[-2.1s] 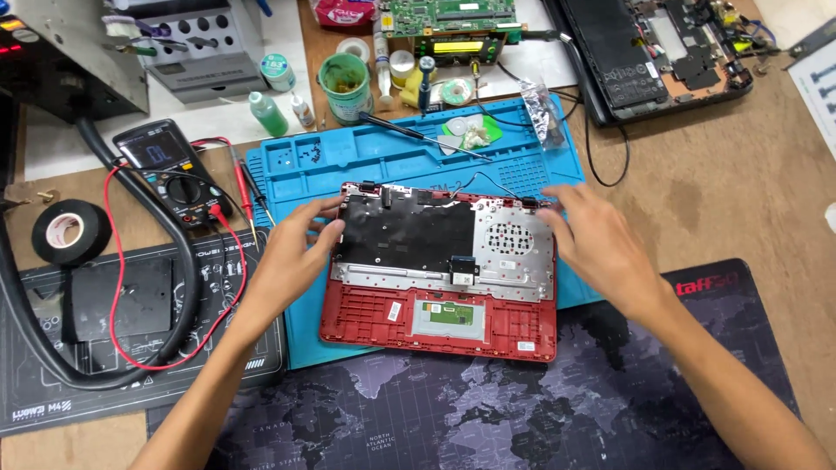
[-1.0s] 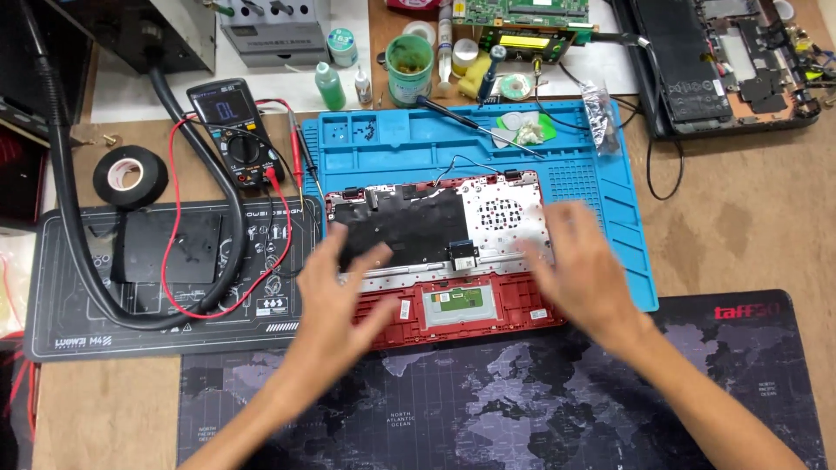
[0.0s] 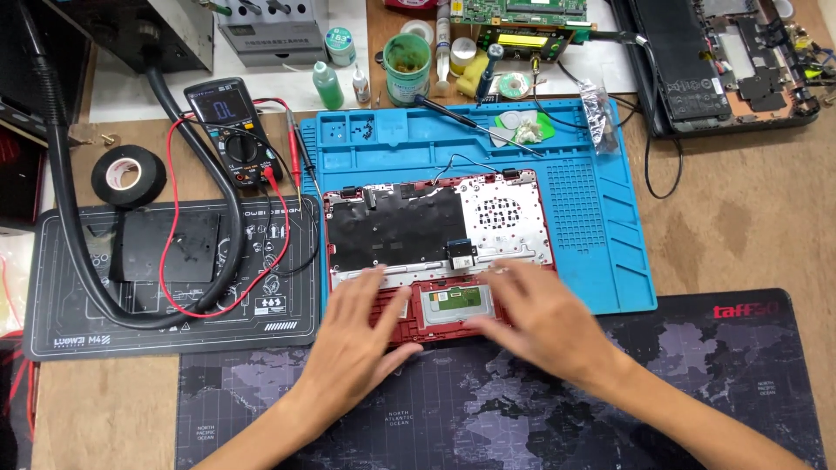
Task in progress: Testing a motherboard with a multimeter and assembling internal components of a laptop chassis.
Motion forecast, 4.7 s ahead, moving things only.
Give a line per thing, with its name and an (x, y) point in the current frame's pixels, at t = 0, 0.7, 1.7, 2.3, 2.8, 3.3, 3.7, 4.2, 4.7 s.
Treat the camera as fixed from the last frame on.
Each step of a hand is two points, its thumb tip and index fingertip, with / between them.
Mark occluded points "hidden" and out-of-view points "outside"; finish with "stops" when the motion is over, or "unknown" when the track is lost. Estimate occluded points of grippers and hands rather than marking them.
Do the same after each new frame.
red laptop palmrest with keyboard: (439, 258) (442, 261) (448, 228) (436, 113) (432, 98) (470, 180) (446, 264) (440, 270) (438, 270)
black Acer laptop screen assembly: hidden hidden (516, 298) (441, 259) (441, 258) (444, 261) hidden hidden hidden
left hand: (420, 348)/(407, 286) (405, 368)/(367, 271) (408, 270)/(425, 256) (417, 64)/(402, 67) (407, 23)/(403, 28) (414, 167)/(434, 181) (415, 354)/(430, 320) (413, 338)/(437, 321) (409, 396)/(422, 395)
right hand: (468, 327)/(480, 276) (522, 294)/(551, 257) (436, 378)/(418, 310) (438, 373)/(416, 307) (437, 370)/(416, 308) (437, 367)/(417, 310) (514, 432)/(496, 434) (450, 222)/(442, 195) (423, 216)/(431, 185)

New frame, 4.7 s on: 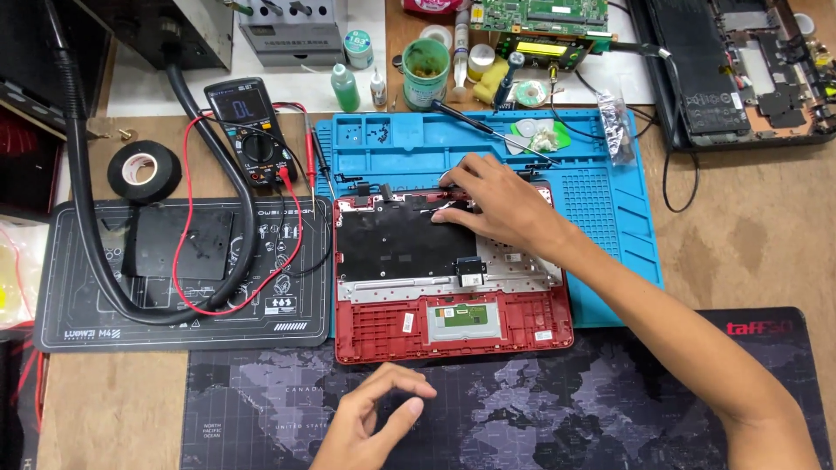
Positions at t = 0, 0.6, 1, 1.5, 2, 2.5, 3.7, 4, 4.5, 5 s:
red laptop palmrest with keyboard: (449, 274) (450, 268) (438, 283) (433, 305) (495, 256) (496, 253) (519, 256) (523, 256) (511, 273) (491, 271)
black Acer laptop screen assembly: hidden hidden hidden hidden (587, 288) (573, 306) (706, 302) (759, 200) (735, 114) (730, 108)
left hand: (419, 400)/(432, 399) (417, 353)/(426, 354) (406, 341)/(415, 343) (363, 317)/(367, 287) (445, 215)/(442, 206) (430, 190)/(439, 205) (461, 186)/(472, 182) (464, 184)/(474, 181) (448, 201)/(463, 212) (424, 202)/(441, 209)
right hand: (437, 219)/(445, 189) (418, 224)/(447, 191) (414, 225)/(449, 199) (475, 227)/(490, 248) (572, 259)/(564, 247) (610, 250)/(593, 246) (800, 255)/(769, 253) outside (819, 77)/(819, 80) (791, 88)/(816, 72)

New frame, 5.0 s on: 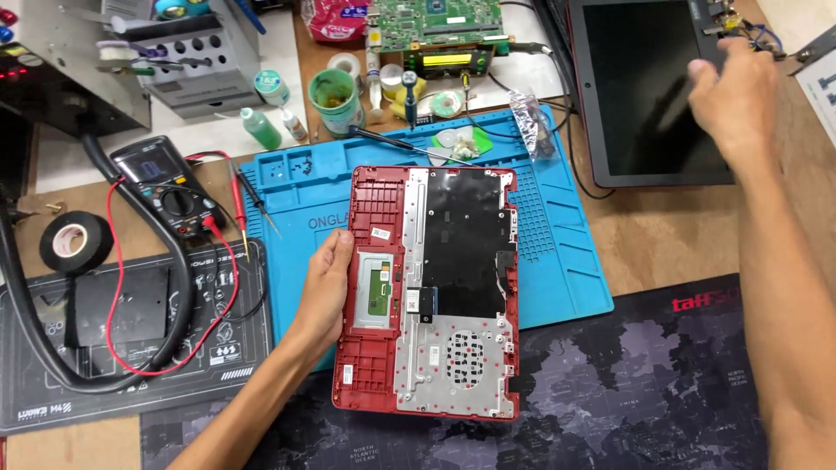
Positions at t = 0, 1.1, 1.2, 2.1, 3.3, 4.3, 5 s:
red laptop palmrest with keyboard: (428, 290) (408, 277) (406, 278) (399, 268) (397, 268) stops
long screwdriver with dark blue handle: (408, 148) (385, 139) (383, 136) (362, 217) (326, 200) (334, 194) (344, 171)
left hand: (349, 233)/(371, 236) (339, 250)/(338, 240) (341, 251)/(340, 237) (351, 242)/(346, 218) (348, 244)/(345, 218) (348, 242)/(335, 206) (355, 243)/(360, 222)
right hand: (701, 62)/(723, 44) (407, 145)/(396, 131) (407, 144)/(389, 128) (379, 226)/(394, 200) (347, 208)/(341, 177) (362, 187)/(355, 168) (373, 156)/(388, 114)

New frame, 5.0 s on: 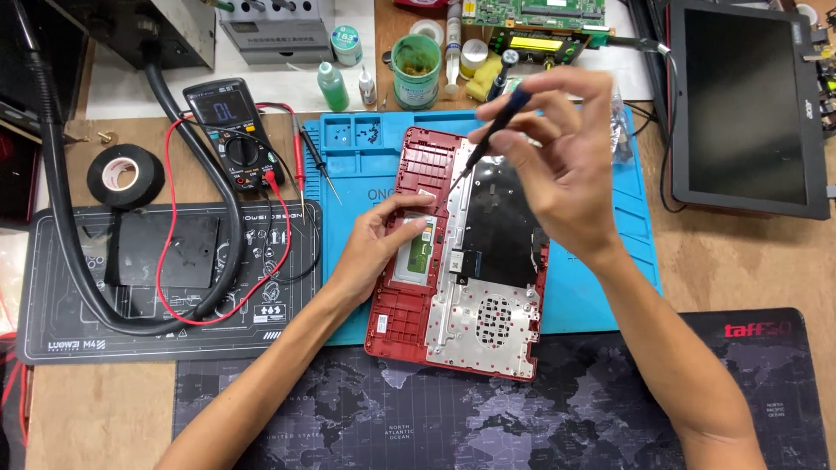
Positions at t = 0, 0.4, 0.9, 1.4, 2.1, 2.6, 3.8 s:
red laptop palmrest with keyboard: (458, 253) (459, 254) (462, 251) (469, 259) stops
long screwdriver with dark blue handle: (481, 146) (493, 138) (498, 241) (487, 215) (488, 220) stops
left hand: (426, 223)/(431, 202) (425, 220)/(424, 222) (403, 205)/(410, 202) (399, 210)/(403, 210) (322, 135)/(324, 131) (293, 136)/(311, 120) (321, 134)/(342, 135)
right hand: (495, 135)/(533, 92) (511, 117)/(554, 78) (394, 295)/(389, 267) (376, 329)/(398, 263) (381, 317)/(388, 251) stops

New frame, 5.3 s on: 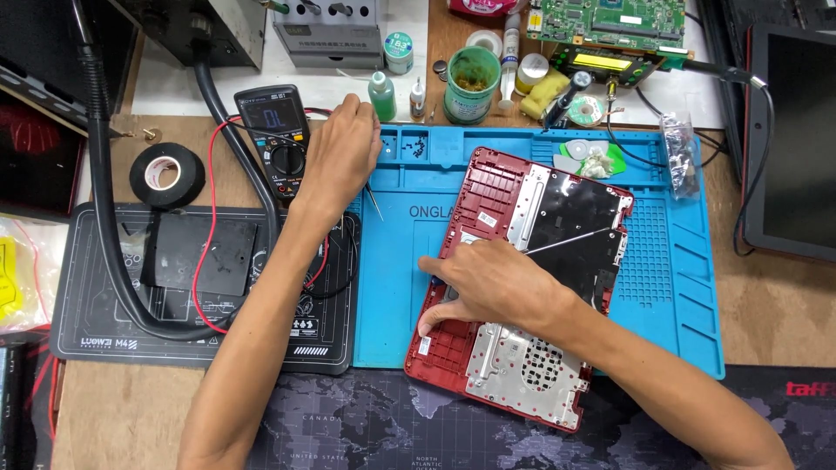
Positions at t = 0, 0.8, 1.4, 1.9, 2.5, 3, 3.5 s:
red laptop palmrest with keyboard: (520, 287) (540, 296) (548, 296) (528, 299) stops
long screwdriver with dark blue handle: (536, 251) (561, 264) (574, 262) (523, 319) (597, 319) (567, 320) (563, 341)
left hand: (369, 133)/(371, 132) (463, 149)/(456, 143) (451, 182)/(460, 190) (448, 223)/(487, 236) (487, 287)/(482, 236) (485, 285)/(479, 232) (484, 285)/(478, 229)
right hand: (421, 335)/(429, 266) (442, 342)/(448, 272) (449, 345)/(455, 273) (483, 317)/(468, 273) (612, 311)/(693, 320) (573, 325)/(631, 329) (548, 381)/(608, 341)

